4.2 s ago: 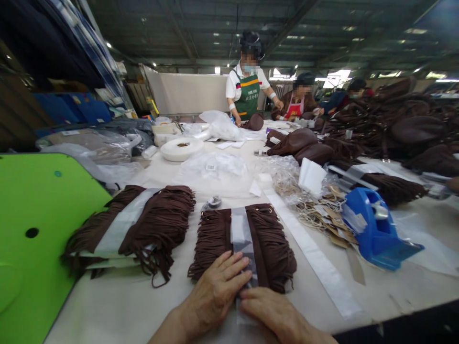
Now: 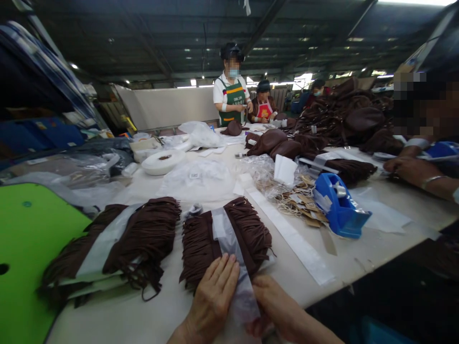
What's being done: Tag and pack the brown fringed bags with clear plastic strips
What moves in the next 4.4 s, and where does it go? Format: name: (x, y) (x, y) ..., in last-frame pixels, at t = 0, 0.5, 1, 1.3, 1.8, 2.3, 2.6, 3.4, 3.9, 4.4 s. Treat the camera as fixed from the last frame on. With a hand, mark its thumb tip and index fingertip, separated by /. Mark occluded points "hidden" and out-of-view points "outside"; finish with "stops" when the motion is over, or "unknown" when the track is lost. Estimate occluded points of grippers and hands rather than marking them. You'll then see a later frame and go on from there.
clear plastic strip: (239, 277) (237, 264) (234, 257) (234, 251) (234, 254) (234, 254) (235, 259) (239, 269) stops
left hand: (226, 285)/(239, 266) (232, 286)/(238, 267) (228, 281)/(231, 265) (235, 280)/(242, 265) (214, 233)/(217, 229) unknown
right hand: (239, 288)/(236, 294) (249, 281)/(238, 278) (254, 281)/(241, 280) (249, 277)/(242, 279) (251, 278)/(243, 278) (250, 277)/(242, 277) (250, 278)/(241, 278) (250, 279)/(239, 278) (266, 294)/(254, 290) (258, 299)/(246, 294)

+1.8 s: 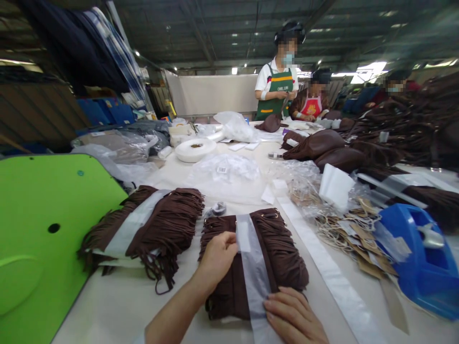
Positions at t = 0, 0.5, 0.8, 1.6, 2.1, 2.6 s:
clear plastic strip: (257, 282) (257, 284) (256, 285) (261, 305) (261, 310) (262, 312)
right hand: (276, 324)/(265, 319) (276, 326)/(264, 319) (277, 329)/(263, 319) (275, 326)/(260, 318) outside outside

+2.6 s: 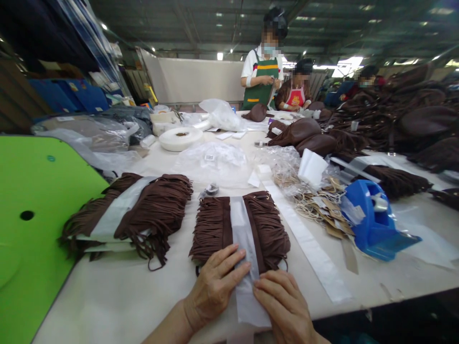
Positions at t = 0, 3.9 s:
left hand: (235, 275)/(250, 266) (240, 290)/(252, 272)
right hand: (267, 305)/(253, 295) (260, 293)/(254, 299)

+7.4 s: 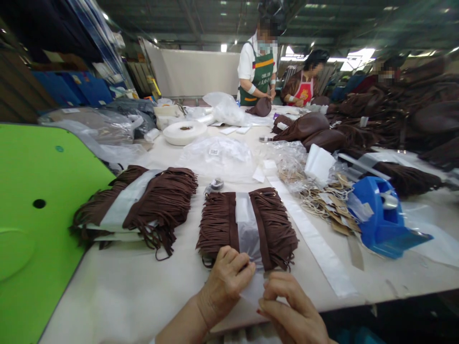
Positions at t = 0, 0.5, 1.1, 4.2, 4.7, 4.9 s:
clear plastic strip: (253, 272) (252, 265) (250, 249) (254, 248) (250, 249) (250, 248)
left hand: (253, 272)/(256, 268) (252, 271)/(256, 267) (240, 260)/(235, 234) (244, 264)/(255, 254) (243, 263)/(252, 252) (242, 260)/(251, 253)
right hand: (265, 302)/(260, 310) (255, 303)/(253, 316) (254, 234)/(250, 241) (377, 270)/(372, 264) (247, 237)/(253, 239) (245, 235)/(249, 237)

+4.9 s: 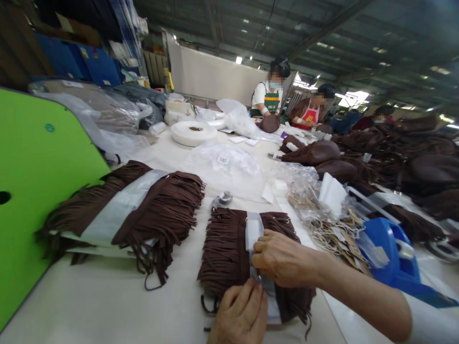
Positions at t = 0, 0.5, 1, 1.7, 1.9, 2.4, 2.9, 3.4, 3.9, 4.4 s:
brown fringed bag: (254, 266) (254, 266) (257, 260) (257, 263) (256, 266) (253, 273) (256, 267) (255, 263) (257, 261) (254, 254)
clear plastic strip: (254, 229) (254, 229) (254, 233) (254, 237) (251, 245) (246, 266) (249, 269) hidden hidden hidden
clear plastic strip: (266, 291) (266, 287) (264, 275) (266, 290) hidden hidden hidden hidden hidden hidden
plastic-wrapped coiled strap: (224, 199) (224, 199) (224, 199) (224, 199) (224, 199) (224, 199) (224, 199) (218, 216) (222, 219) (224, 218)
left hand: (260, 309)/(267, 298) (261, 313)/(269, 297) (256, 309)/(261, 304) (266, 314)/(265, 310) unknown
right hand: (259, 271)/(264, 274) (264, 242)/(265, 244) (270, 317)/(257, 308) (301, 326)/(276, 319) unknown

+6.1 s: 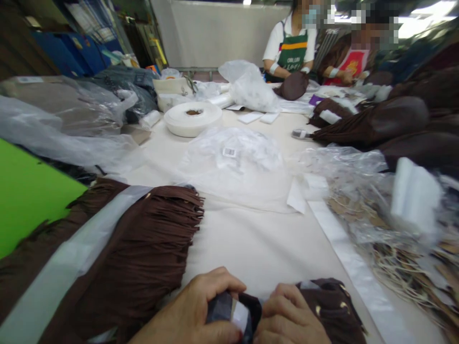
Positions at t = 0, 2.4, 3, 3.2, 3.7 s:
brown fringed bag: (294, 320) (274, 303) (278, 321) stops
plastic-wrapped coiled strap: (233, 315) (222, 262) (222, 262) hidden hidden
left hand: (224, 330)/(242, 299) outside/(376, 296) outside unknown

